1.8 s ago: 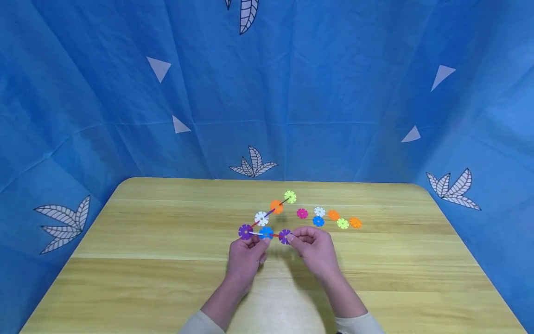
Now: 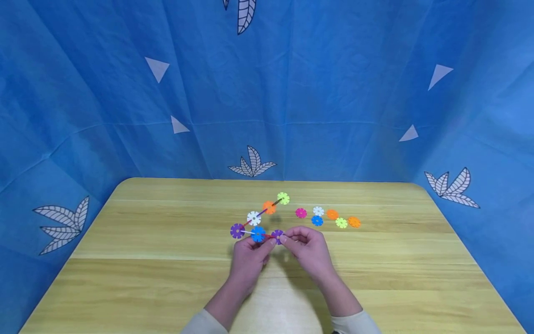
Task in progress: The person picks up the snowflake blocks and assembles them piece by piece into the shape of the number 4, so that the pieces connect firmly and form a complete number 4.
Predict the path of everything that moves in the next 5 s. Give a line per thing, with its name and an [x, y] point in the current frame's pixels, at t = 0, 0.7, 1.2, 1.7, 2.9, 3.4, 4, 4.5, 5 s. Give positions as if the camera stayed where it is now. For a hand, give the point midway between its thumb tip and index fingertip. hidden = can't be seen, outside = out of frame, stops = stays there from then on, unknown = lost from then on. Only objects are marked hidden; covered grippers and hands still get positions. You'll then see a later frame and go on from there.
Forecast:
blue snowflake block: [317, 221] [317, 221] [317, 221] [317, 221] [317, 221] [318, 220] [317, 224] [314, 227] [306, 227]
right hand: [284, 237] [297, 231] [308, 227] [315, 223] [317, 220] [319, 219] [319, 224] [317, 229] [310, 231]

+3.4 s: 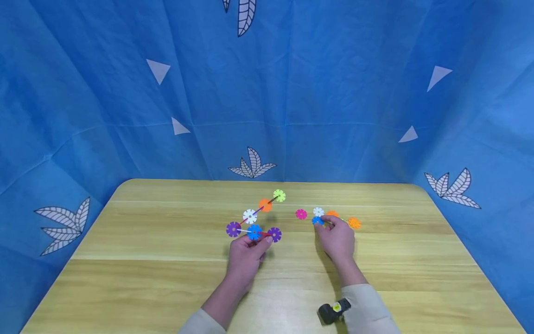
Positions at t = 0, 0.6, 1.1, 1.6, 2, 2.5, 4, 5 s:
blue snowflake block: [318, 221] [317, 224] [314, 227] [306, 228] [298, 230] [293, 234] [285, 239] [280, 233]
right hand: [319, 220] [320, 225] [317, 230] [311, 231] [303, 233] [298, 238] [288, 240] [290, 234]

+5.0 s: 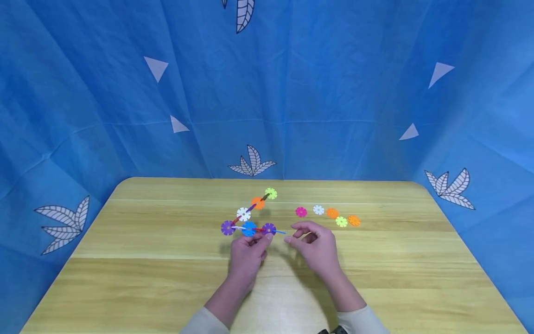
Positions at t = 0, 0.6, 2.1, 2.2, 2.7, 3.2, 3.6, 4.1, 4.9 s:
pink snowflake block: [301, 212] [301, 212] [300, 215] [300, 215] [299, 219] [297, 224] [296, 227] [294, 231] [289, 237]
right hand: [290, 232] [298, 221] [300, 213] [301, 214] [301, 220] [301, 225] [301, 228] [298, 233] [294, 237]

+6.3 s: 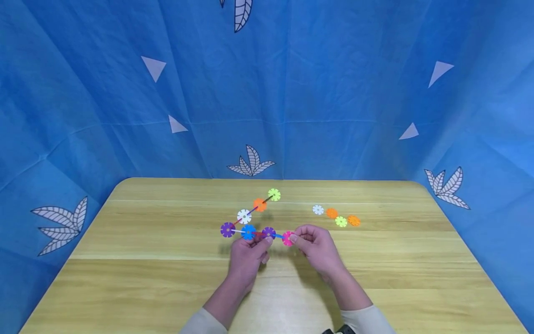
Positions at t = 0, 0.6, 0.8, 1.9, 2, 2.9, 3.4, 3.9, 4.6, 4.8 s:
lime green snowflake block: [341, 222] [341, 222] [341, 222] [341, 222] [341, 222] [341, 222] [339, 223] [336, 227] [331, 232] [329, 233]
right hand: [293, 238] [293, 237] [295, 236] [301, 229] [304, 228] [338, 223] [339, 224] [338, 226] [335, 233] [333, 235]

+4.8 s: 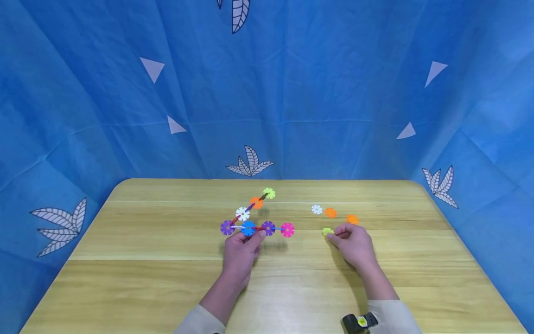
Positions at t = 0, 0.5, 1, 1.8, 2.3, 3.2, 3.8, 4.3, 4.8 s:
lime green snowflake block: [328, 232] [317, 237] [304, 240] [280, 243] [276, 241] stops
right hand: [332, 234] [322, 239] [309, 243] [285, 247] [280, 246] [278, 246] [277, 235] [274, 239] [274, 240]

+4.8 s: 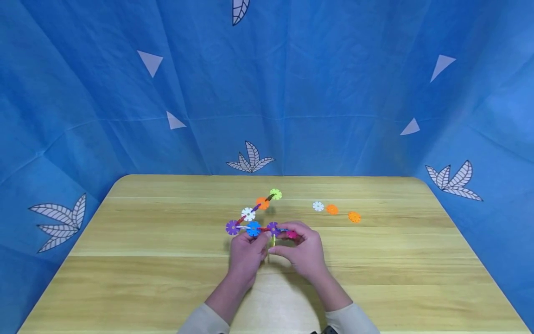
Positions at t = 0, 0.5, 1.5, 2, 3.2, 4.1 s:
right hand: [275, 238] [275, 238] [280, 238] [288, 233] [352, 213] [354, 217]

